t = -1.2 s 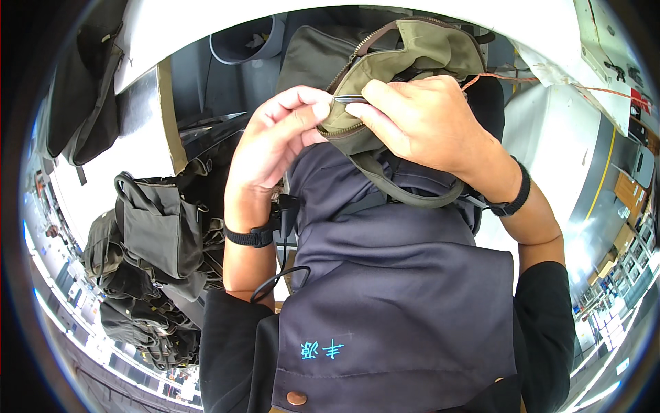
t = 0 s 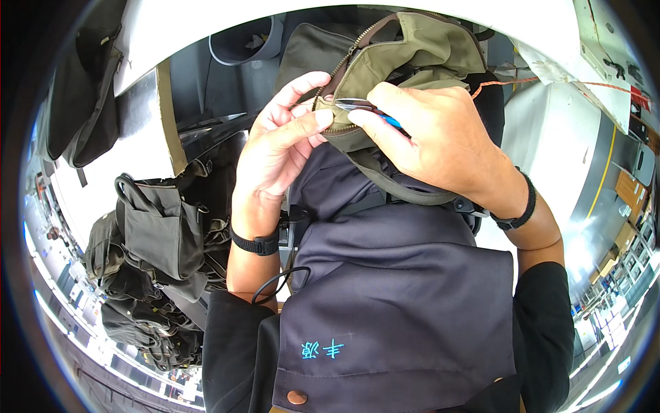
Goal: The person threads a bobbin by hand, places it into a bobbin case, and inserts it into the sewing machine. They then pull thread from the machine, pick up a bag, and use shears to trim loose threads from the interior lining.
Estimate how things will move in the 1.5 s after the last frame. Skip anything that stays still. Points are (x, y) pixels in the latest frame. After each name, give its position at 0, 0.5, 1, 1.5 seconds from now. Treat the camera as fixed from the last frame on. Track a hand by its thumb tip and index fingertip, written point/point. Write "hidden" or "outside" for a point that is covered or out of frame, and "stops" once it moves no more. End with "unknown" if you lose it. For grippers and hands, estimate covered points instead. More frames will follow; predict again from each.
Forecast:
blue-handled thread snips: (377, 113) (376, 113) (374, 103) (395, 107)
left hand: (322, 115)/(326, 77) (321, 116)/(329, 79) (327, 104)/(332, 73) (335, 102)/(314, 63)
right hand: (363, 121)/(389, 118) (363, 121)/(391, 119) (361, 111)/(388, 112) (375, 115)/(408, 113)

